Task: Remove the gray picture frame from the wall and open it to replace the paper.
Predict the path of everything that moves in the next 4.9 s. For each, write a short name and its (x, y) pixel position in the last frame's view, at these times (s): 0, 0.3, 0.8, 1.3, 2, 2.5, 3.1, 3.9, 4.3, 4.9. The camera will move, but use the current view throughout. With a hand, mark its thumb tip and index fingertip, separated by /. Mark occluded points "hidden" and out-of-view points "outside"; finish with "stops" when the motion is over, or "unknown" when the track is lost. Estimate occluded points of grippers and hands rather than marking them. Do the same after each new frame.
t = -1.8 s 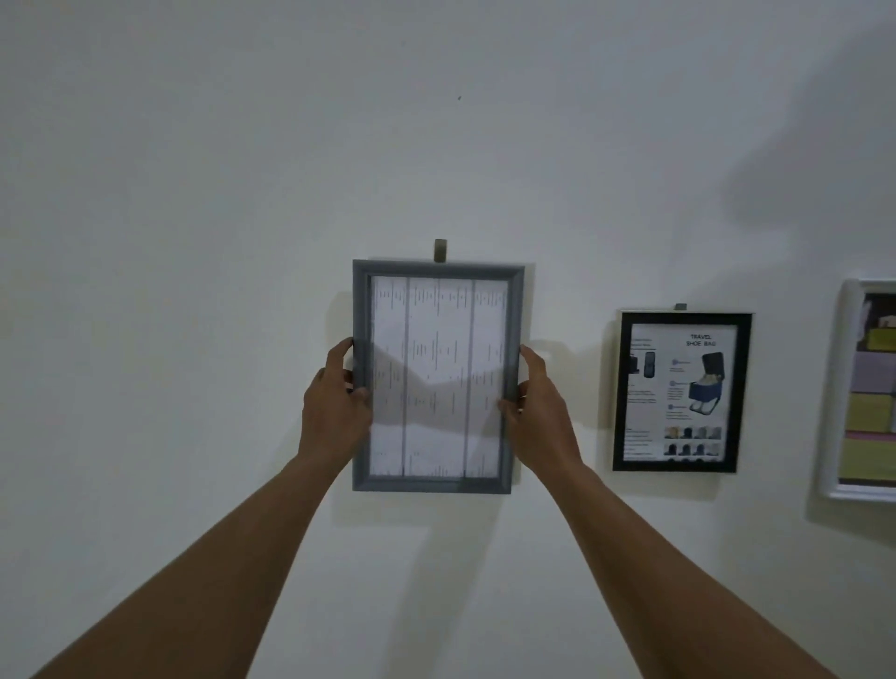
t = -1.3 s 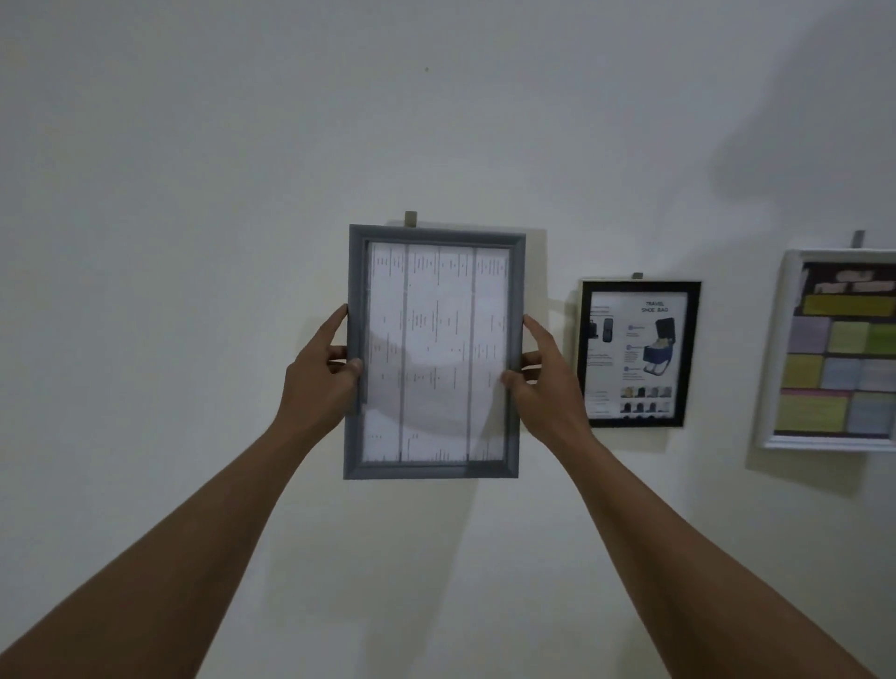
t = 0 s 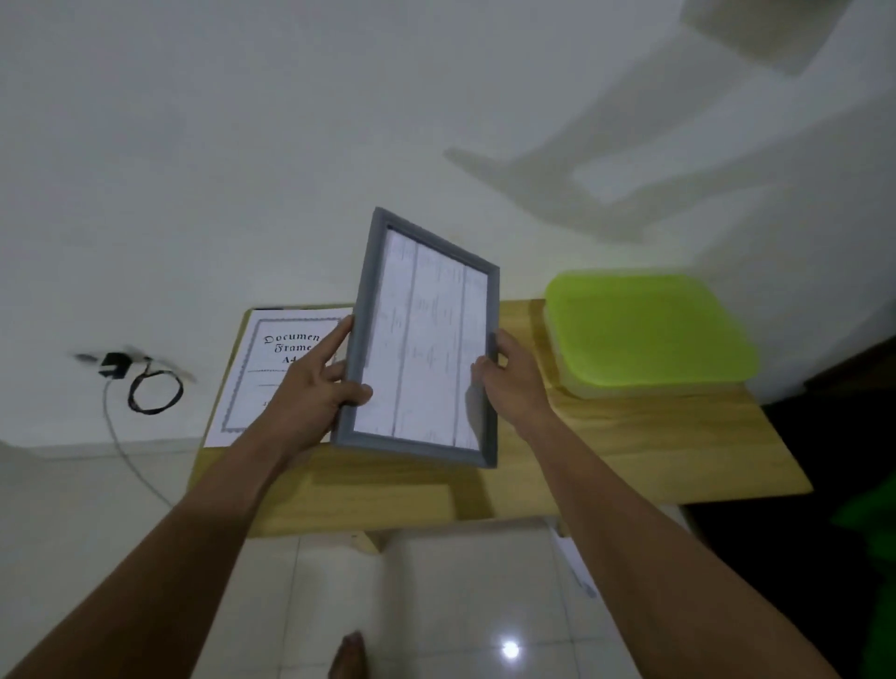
gray picture frame: (423, 340) (435, 344) (477, 348) (459, 407) (448, 415) stops
stained brown backing board: hidden hidden (467, 348) (459, 407) (448, 415) (450, 415) (451, 416) (449, 406) (448, 408) (442, 398)
left hand: (368, 395)/(358, 317) (399, 396)/(397, 323) (485, 384)/(471, 344) (406, 407)/(398, 387) (402, 422)/(403, 394) (387, 414)/(393, 382) (387, 409)/(389, 380) (383, 411)/(390, 380) (401, 406)/(394, 387) (389, 388)/(377, 354)
right hand: (483, 354)/(483, 329) (427, 297)/(452, 264) (492, 310)/(513, 271) (516, 373)/(514, 352) (504, 417)/(501, 398) (475, 381)/(491, 350) (465, 390)/(477, 371) (470, 378)/(485, 346) (474, 375)/(479, 350) (477, 384)/(491, 346)

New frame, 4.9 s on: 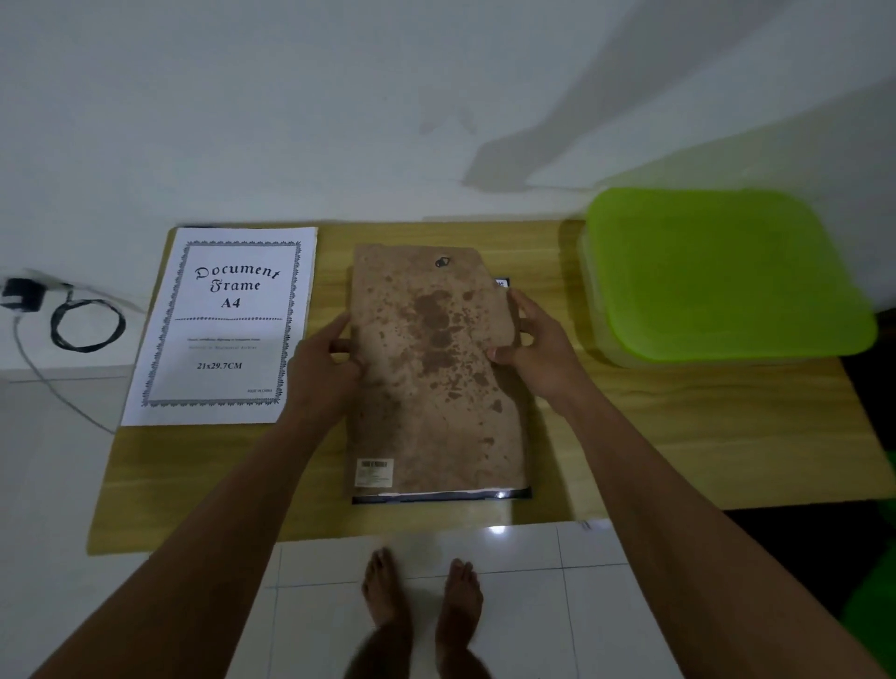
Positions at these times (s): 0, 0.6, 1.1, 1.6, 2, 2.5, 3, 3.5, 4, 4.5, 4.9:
stained brown backing board: (437, 367) (584, 315) (669, 299) (679, 290) (682, 283) stops
left hand: (361, 358)/(345, 306) (510, 283)/(493, 237) (618, 295)/(587, 248) (631, 274)/(601, 234) (491, 341)/(472, 308) (385, 413)/(356, 368) (382, 406)/(354, 361) (383, 392)/(349, 352) (380, 382)/(348, 352) (364, 368)/(365, 346) (413, 381)/(420, 331)
right hand: (485, 352)/(508, 294) (644, 308)/(676, 270) (727, 286)/(739, 275) (745, 283)/(746, 269) (599, 302)/(602, 272) (461, 401)/(486, 352) (462, 395)/(498, 353) (460, 386)/(482, 339) (494, 365)/(503, 323) (501, 364)/(509, 322) (456, 310)/(449, 323)

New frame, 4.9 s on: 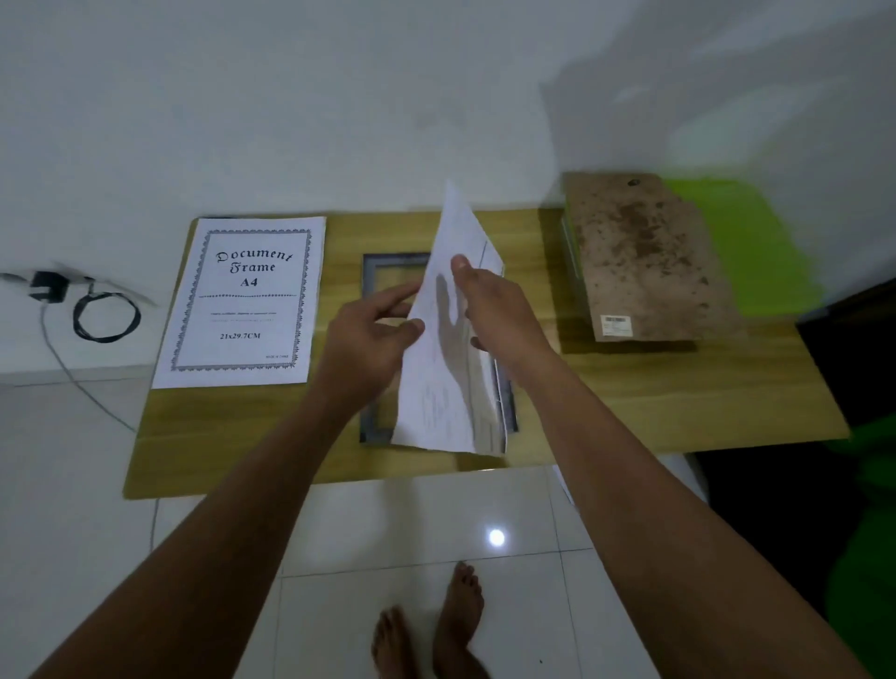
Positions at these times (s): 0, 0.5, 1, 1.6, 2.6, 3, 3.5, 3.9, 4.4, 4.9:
specification sheet: (451, 336) (496, 330) (523, 438) (599, 445) (589, 423) (597, 423) (613, 423) stops
left hand: (419, 319)/(424, 277) (428, 353)/(395, 307) (463, 428)/(450, 369) (554, 447)/(546, 406) (572, 431)/(553, 387) (567, 422)/(543, 388) (450, 386)/(419, 355) (237, 350)/(217, 327) (196, 329)/(172, 324) (167, 311)/(157, 298)
right hand: (454, 258)/(448, 276) (565, 319)/(552, 288) (603, 400)/(601, 376) (662, 425)/(666, 405) (634, 420)/(647, 393) (639, 407)/(649, 372) (529, 376)/(523, 345) (313, 333)/(322, 301) (276, 311)/(304, 303) (297, 295)/(295, 283)

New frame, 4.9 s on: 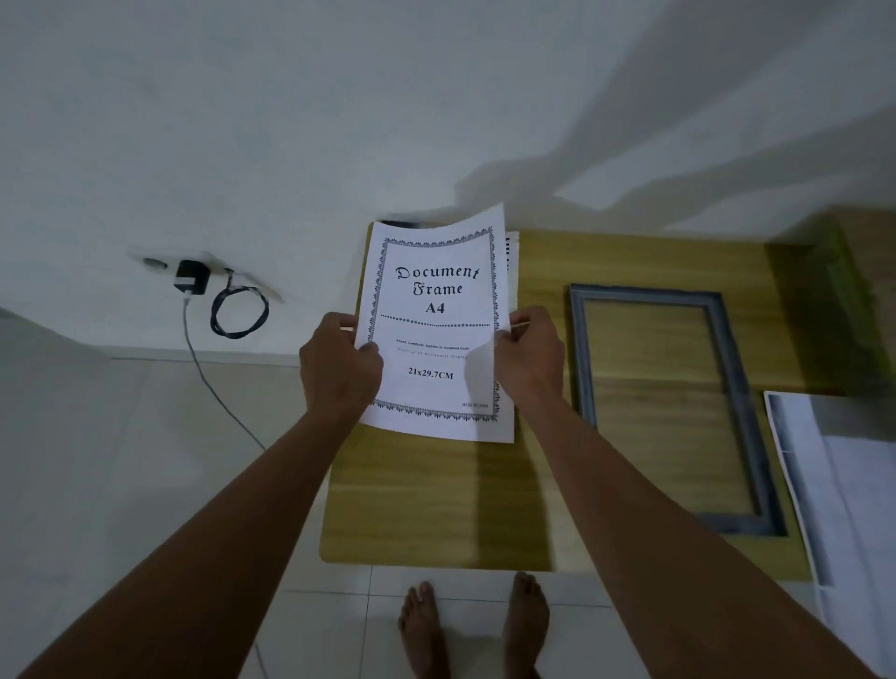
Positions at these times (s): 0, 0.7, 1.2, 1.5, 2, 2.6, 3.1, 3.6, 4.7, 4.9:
"Document Frame A4" sheet: (434, 328) (501, 297) (683, 324) (707, 436) (667, 421) (669, 417) (670, 400) (664, 392) (654, 391) (654, 391)
left hand: (373, 342)/(359, 324) (451, 329)/(477, 262) (628, 336)/(576, 302) (647, 419)/(621, 382) (615, 414)/(589, 364) (640, 423)/(606, 369) (657, 432)/(612, 370) (654, 447)/(609, 381) (804, 377)/(753, 337) outside/(861, 320)
right hand: (510, 333)/(509, 319) (517, 216)/(541, 220) (824, 309)/(801, 267) (830, 401)/(811, 370) (741, 395)/(762, 356) (713, 430)/(721, 384) (709, 419)/(718, 373) (709, 417)/(724, 373) (887, 370)/(890, 326) outside

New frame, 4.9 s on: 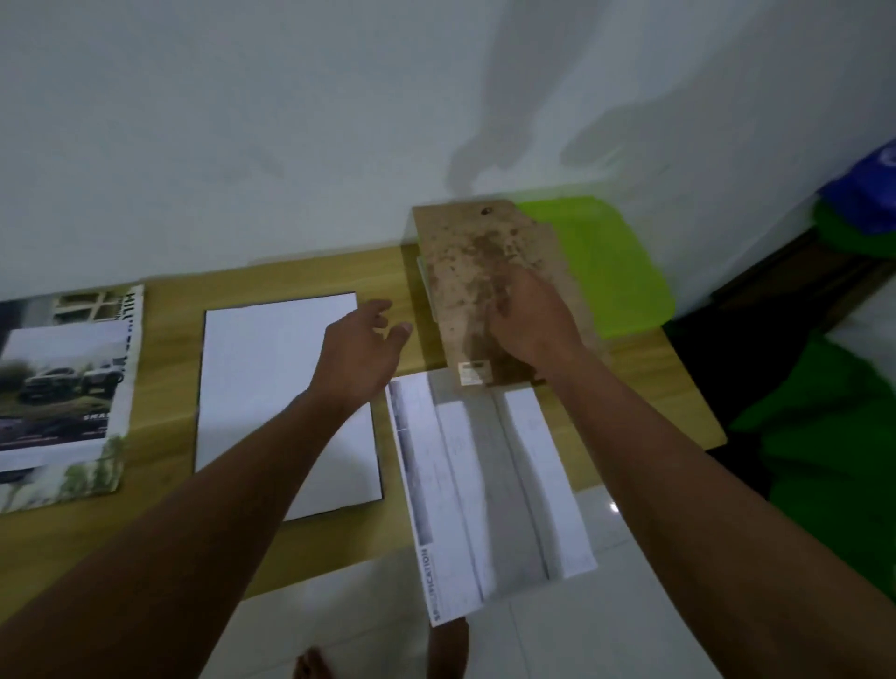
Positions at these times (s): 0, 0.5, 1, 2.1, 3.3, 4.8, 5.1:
stained brown backing board: (501, 291) (506, 298) (377, 330) (296, 407) (287, 412) (274, 402) (269, 396)
left hand: (410, 320)/(394, 305) (460, 332)/(438, 296) (295, 372)/(282, 328) (215, 455)/(208, 391) (217, 446)/(210, 407) (188, 445)/(184, 405) (177, 433)/(180, 394)
right hand: (488, 301)/(497, 277) (548, 305)/(573, 281) (435, 341)/(456, 296) (353, 431)/(372, 385) (326, 421)/(360, 381) (302, 422)/(340, 382) (305, 411)/(335, 369)

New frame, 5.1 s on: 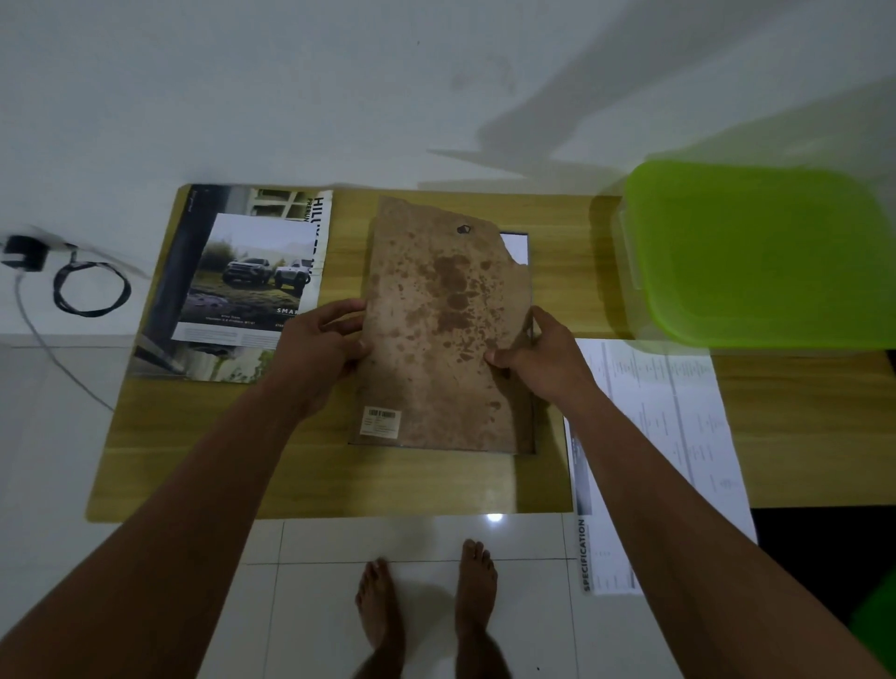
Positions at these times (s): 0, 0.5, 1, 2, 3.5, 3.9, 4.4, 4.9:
stained brown backing board: (447, 329) (451, 310) (446, 327) (446, 359) (455, 354) (458, 356) (456, 361) (454, 366)
left hand: (366, 346)/(371, 308) (370, 346)/(370, 308) (362, 358)/(366, 313) (396, 372)/(384, 337) (398, 313)/(384, 315) (396, 314)/(383, 313) (406, 321)/(384, 301) (429, 325)/(415, 253)
right hand: (482, 353)/(510, 316) (494, 334)/(526, 282) (476, 352)/(523, 302) (480, 386)/(528, 324) (494, 333)/(517, 280) (501, 321)/(526, 275) (491, 329)/(520, 279) (484, 334)/(495, 260)

